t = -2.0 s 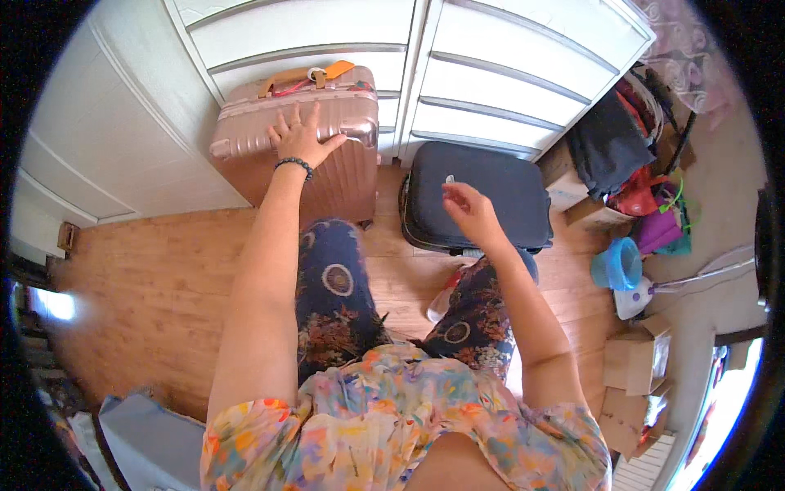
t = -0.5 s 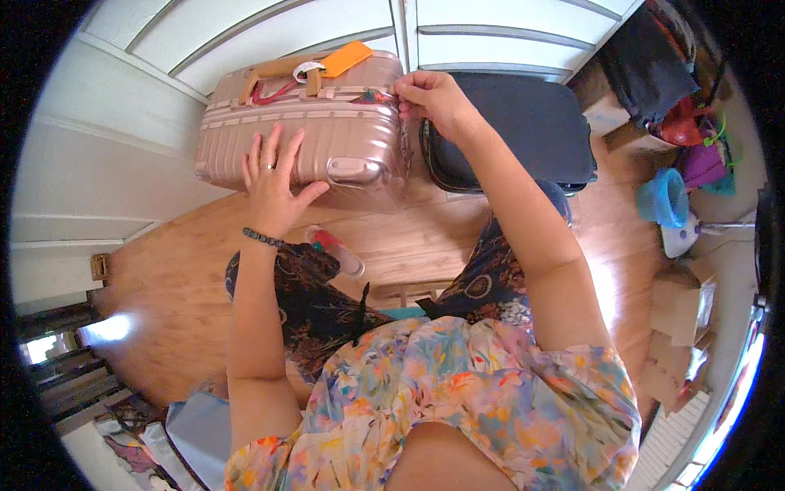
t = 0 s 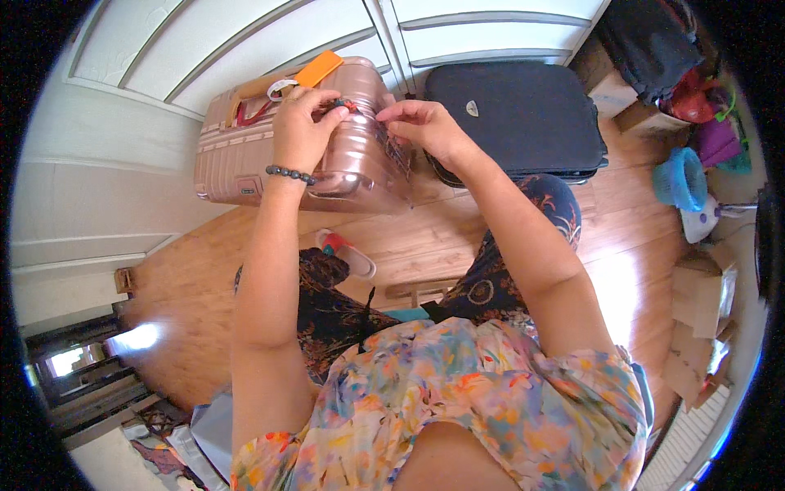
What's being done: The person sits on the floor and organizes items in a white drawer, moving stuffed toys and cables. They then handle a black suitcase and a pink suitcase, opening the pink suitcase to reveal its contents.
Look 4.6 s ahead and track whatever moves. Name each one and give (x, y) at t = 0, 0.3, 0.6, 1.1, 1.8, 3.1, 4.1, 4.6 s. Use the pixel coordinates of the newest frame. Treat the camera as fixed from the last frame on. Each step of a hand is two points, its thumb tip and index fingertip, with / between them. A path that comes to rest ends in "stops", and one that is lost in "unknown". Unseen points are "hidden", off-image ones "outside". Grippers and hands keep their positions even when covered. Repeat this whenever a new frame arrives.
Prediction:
pink hard-shell suitcase: (307, 137) (317, 136) (321, 132) (315, 132) (302, 134) (326, 139) (297, 151) (296, 165)
left hand: (339, 112)/(334, 100) (331, 117)/(334, 110) (326, 126)/(338, 118) (324, 133)/(334, 123) (344, 118)/(345, 112) (298, 142)/(287, 115) (218, 146)/(217, 153) (219, 166)/(223, 168)
right hand: (391, 128)/(381, 121) (391, 128)/(382, 123) (388, 129)/(380, 124) (387, 131)/(379, 124) (388, 131)/(381, 125) (420, 102)/(415, 98) (351, 164)/(383, 107) (337, 126)/(362, 83)

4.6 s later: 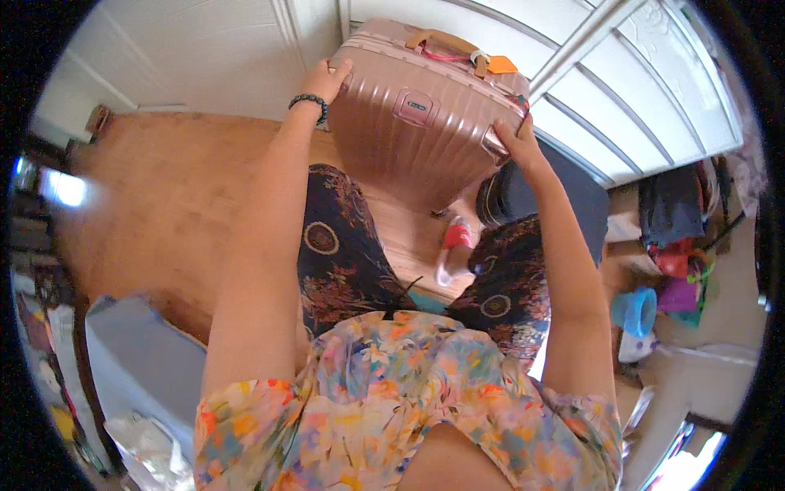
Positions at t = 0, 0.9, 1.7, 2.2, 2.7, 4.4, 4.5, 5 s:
pink hard-shell suitcase: (423, 117) (412, 108) (409, 121) (420, 123) (412, 116) (438, 133) (434, 125) (444, 139)
left hand: (353, 60)/(335, 66) (322, 93)/(303, 92) (324, 93)/(314, 96) (324, 130)/(340, 129) (338, 155)/(338, 140) (405, 97)/(406, 61) (416, 106)/(422, 70) (427, 107)/(436, 78)
right hand: (495, 119)/(517, 106) (493, 124)/(517, 103) (492, 109)/(507, 103) (512, 104)/(512, 101) (524, 95)/(521, 99) (433, 476)/outside (433, 470)/outside (437, 463)/outside

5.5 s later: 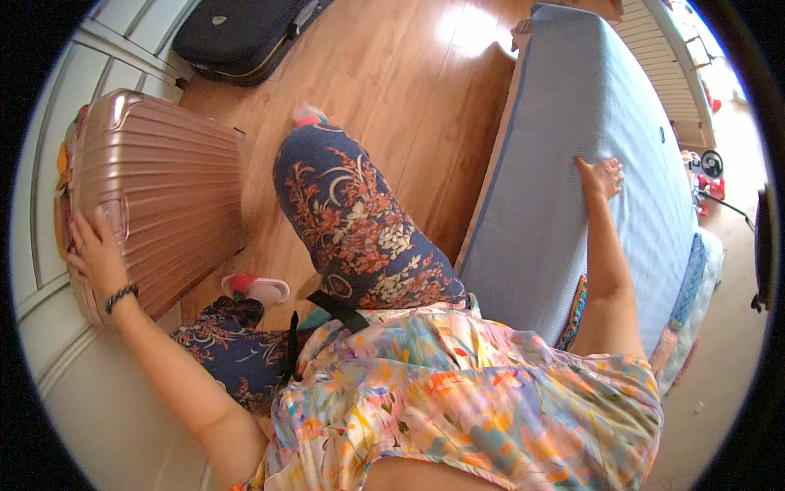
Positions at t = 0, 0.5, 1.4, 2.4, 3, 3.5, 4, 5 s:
pink hard-shell suitcase: (150, 203) (159, 194) (176, 155) (188, 226) (208, 173) (212, 173) (207, 178) (255, 173)
left hand: (105, 213)/(79, 212) (112, 210)/(83, 207) (142, 140)/(114, 120) (139, 192)/(132, 149) (178, 229)/(187, 219) (196, 206)/(208, 194) (205, 211)/(210, 212) (220, 211)/(223, 202)
right hand: (580, 164)/(617, 163) (545, 285)/(583, 261) (544, 242)/(575, 226) (544, 244)/(575, 226) (197, 235)/(171, 197) (124, 140)/(147, 91) (171, 75)/(188, 59) (385, 141)/(385, 123)

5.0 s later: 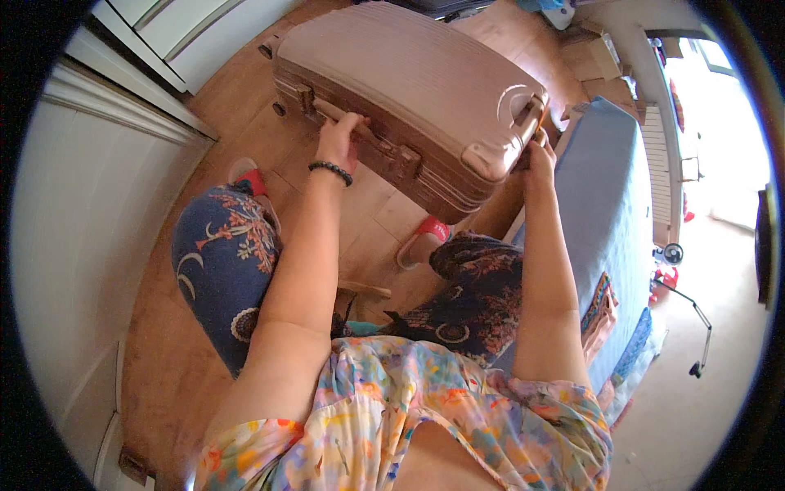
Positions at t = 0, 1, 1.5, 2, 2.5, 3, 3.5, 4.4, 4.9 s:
pink hard-shell suitcase: (411, 104) (395, 128) (395, 123) (391, 126) (388, 126) (391, 134) (393, 129) (404, 124) (433, 121)
left hand: (358, 115)/(357, 110) (355, 188)/(351, 185) (327, 128)/(327, 134) (324, 128)/(323, 130) (318, 139)/(318, 137) (352, 194)/(350, 191) (390, 204)/(380, 189) (363, 144)/(355, 143) (428, 89)/(426, 86)
right hand: (527, 141)/(531, 129) (489, 173)/(496, 174) (425, 194)/(455, 158) (423, 194)/(454, 155) (426, 194)/(455, 155) (422, 191)/(452, 153) (416, 193)/(450, 155) (422, 214)/(447, 180) (490, 199)/(530, 167)

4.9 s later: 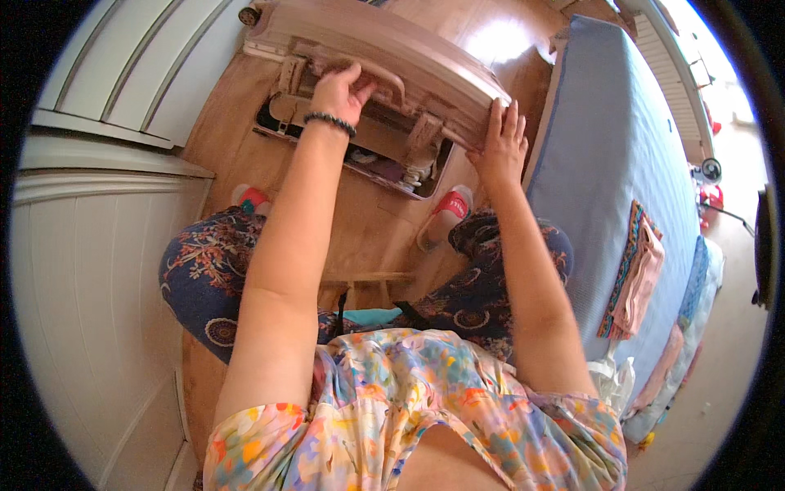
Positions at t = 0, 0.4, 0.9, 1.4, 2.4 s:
pink hard-shell suitcase: (374, 92) (390, 92) (387, 95) (371, 100) (387, 100)
left hand: (354, 64)/(354, 62) (357, 67)/(371, 68) (335, 172)/(335, 177) (309, 199)/(308, 202) (278, 204)/(273, 202)
right hand: (474, 153)/(500, 102) (504, 112)/(529, 63) (519, 82)/(536, 31) (531, 83)/(544, 37) (557, 82)/(548, 66)

